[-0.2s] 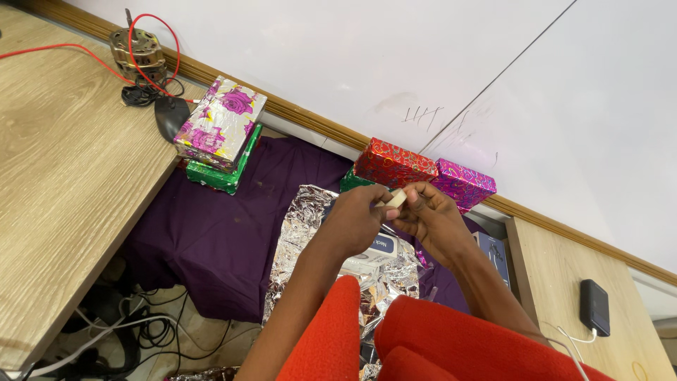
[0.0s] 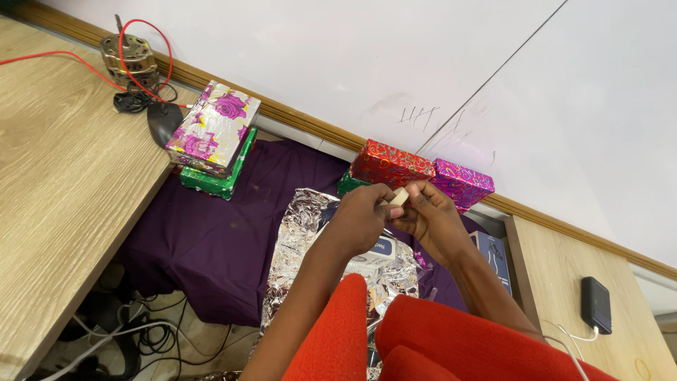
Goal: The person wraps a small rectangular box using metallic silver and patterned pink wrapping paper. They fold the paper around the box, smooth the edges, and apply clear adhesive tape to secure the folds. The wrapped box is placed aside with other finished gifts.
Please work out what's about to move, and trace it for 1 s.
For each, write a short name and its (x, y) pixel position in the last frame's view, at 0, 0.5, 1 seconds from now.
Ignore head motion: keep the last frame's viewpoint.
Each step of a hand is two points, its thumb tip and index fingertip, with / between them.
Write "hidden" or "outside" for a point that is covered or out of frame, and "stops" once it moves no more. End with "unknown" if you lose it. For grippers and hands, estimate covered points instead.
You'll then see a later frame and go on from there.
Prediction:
small roll of clear tape: (399, 198) (427, 202) (436, 227)
left hand: (399, 207)/(394, 206) (431, 212)/(423, 213) (440, 235)/(441, 237)
right hand: (417, 187)/(405, 193) (444, 191)/(430, 197) (452, 223)/(444, 225)

